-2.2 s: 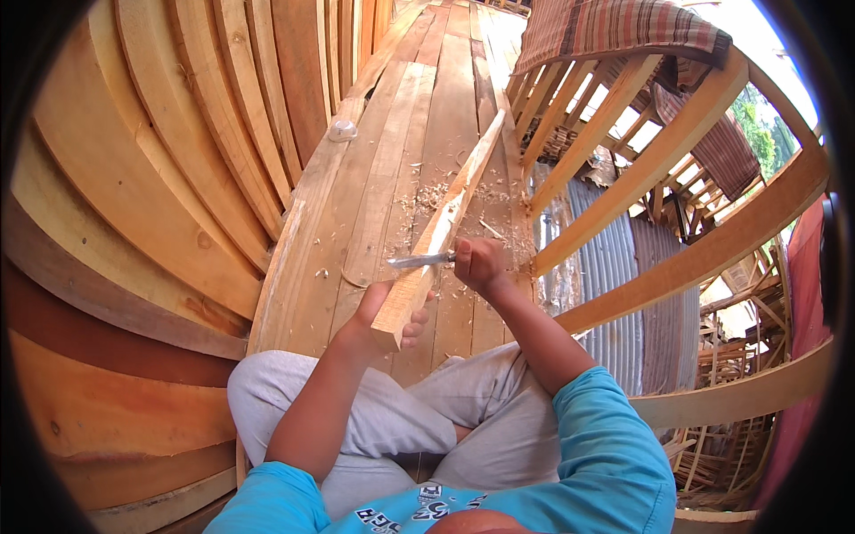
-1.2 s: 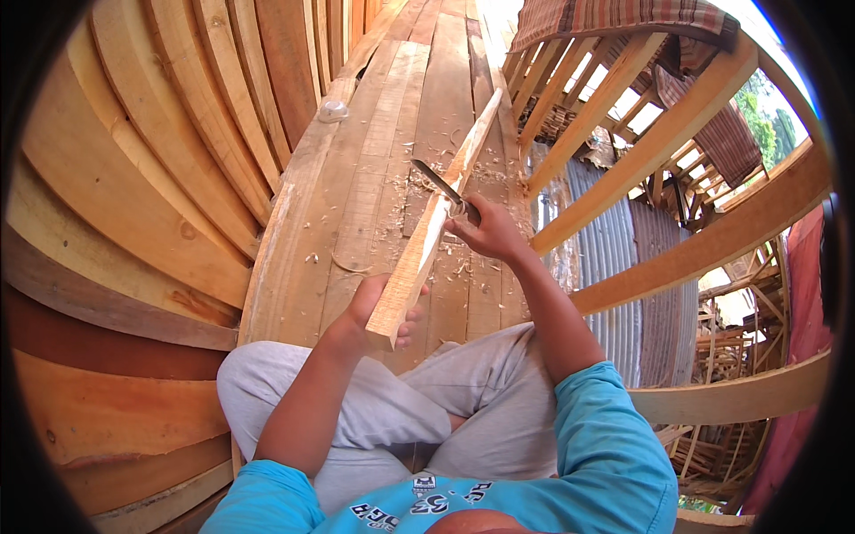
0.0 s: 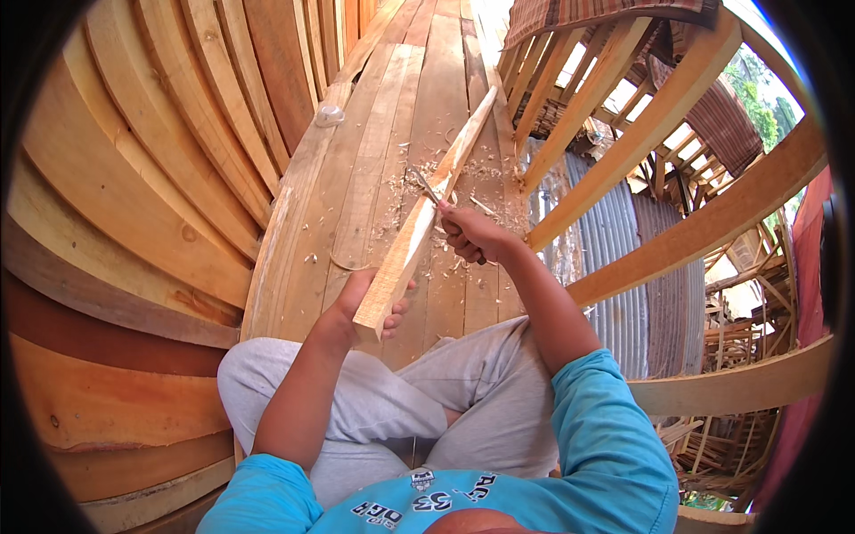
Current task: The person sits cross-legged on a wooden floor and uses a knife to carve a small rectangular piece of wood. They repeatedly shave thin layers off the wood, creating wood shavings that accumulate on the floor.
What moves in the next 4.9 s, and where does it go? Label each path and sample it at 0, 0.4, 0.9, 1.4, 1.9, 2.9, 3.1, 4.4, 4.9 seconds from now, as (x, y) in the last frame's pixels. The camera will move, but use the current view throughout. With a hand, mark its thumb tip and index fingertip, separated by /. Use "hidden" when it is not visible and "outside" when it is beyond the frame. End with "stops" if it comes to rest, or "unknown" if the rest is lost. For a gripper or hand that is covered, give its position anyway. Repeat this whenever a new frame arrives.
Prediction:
knife with dark handle: (441, 204) (443, 207) (454, 203) (472, 212) (446, 203) (400, 228) (421, 215) (409, 220) (425, 206)
left hand: (388, 267)/(414, 286) (386, 265)/(412, 283) (377, 254)/(404, 271) (379, 255)/(404, 272) (377, 252)/(404, 273) (384, 263)/(408, 268) (387, 263)/(408, 269) (389, 273)/(407, 281) (386, 266)/(414, 273)
right hand: (443, 201)/(462, 230) (445, 195)/(462, 225) (465, 204)/(481, 240) (473, 225)/(498, 235) (465, 213)/(461, 215) (431, 217)/(442, 245) (443, 208)/(450, 234) (438, 213)/(446, 233) (445, 206)/(451, 229)

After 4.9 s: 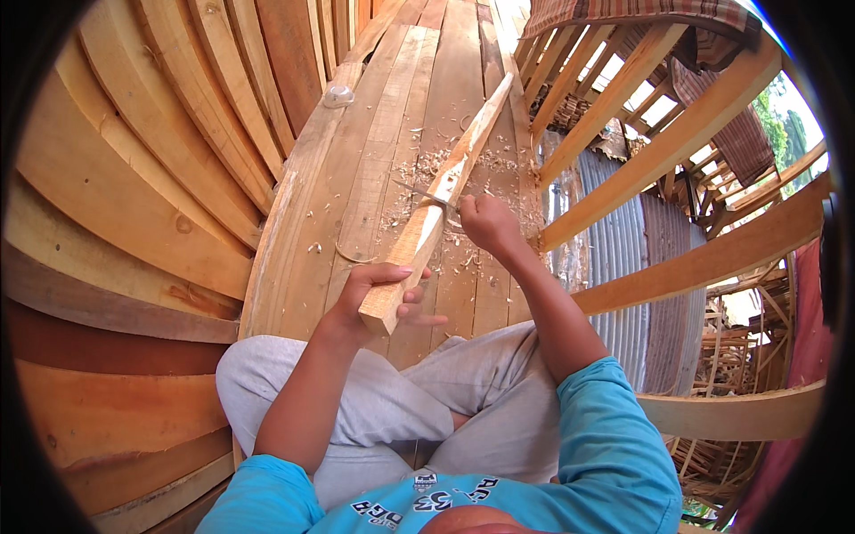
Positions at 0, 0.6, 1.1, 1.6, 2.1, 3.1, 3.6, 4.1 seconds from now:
long pale wooden stick: (440, 196) (451, 193) (450, 189) (460, 197) (446, 200) (440, 195) (458, 202) (444, 208)
knife with dark handle: (438, 200) (446, 193) (443, 186) (455, 199) (444, 196) (492, 197) (501, 151) (511, 204)
left hand: (398, 266)/(426, 274) (409, 274)/(428, 279) (410, 265)/(428, 272) (410, 272)/(427, 280) (423, 278)/(431, 283) (418, 280)/(418, 285) (430, 274)/(432, 280) (427, 273)/(437, 280)
right hand: (460, 202)/(464, 225) (461, 195)/(465, 215) (469, 187)/(470, 208) (470, 195)/(473, 215) (473, 194)/(476, 216) (495, 191)/(491, 214) (496, 163)/(496, 176) (500, 200)/(502, 204)

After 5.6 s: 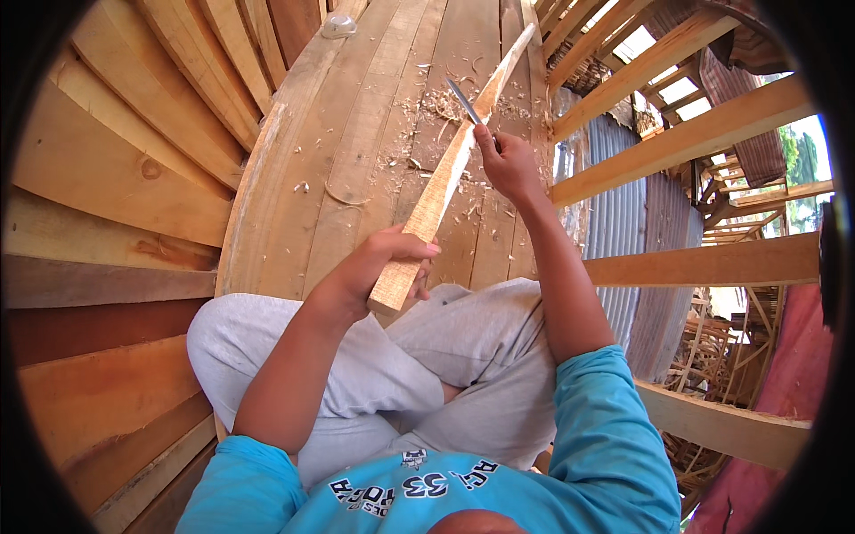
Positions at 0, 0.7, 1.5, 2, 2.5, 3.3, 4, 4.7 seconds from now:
long pale wooden stick: (457, 152) (467, 159) (458, 161) (456, 157) (456, 157) (474, 155) (455, 157) (459, 160)
knife with dark handle: (476, 120) (488, 134) (485, 144) (479, 126) (478, 127) (495, 138) stops
left hand: (431, 245)/(439, 243) (434, 248)/(442, 247) (415, 251)/(427, 250) (417, 256)/(424, 250) (412, 249)/(422, 247) (417, 250)/(433, 246) (409, 255)/(422, 247) (409, 252)/(422, 247)
right hand: (479, 129)/(491, 160) (490, 124)/(506, 160) (483, 125)/(503, 166) (483, 132)/(506, 170) (480, 129)/(497, 169) (496, 123)/(511, 163) stops

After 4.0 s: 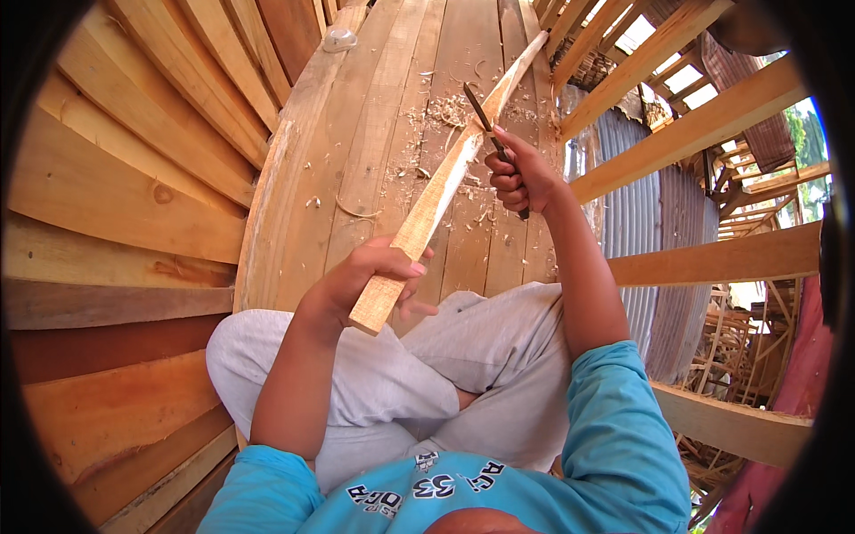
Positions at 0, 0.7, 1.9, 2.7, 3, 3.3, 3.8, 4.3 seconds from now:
knife with dark handle: (493, 138) (491, 144) (488, 125) (485, 126) (485, 125) (484, 124) (486, 125) (487, 117)
left hand: (414, 266)/(429, 256) (414, 263)/(429, 256) (410, 253)/(433, 248) (407, 253)/(429, 248) (411, 253)/(432, 250) (408, 253)/(428, 256) (390, 207)/(430, 239) (402, 211)/(434, 237)

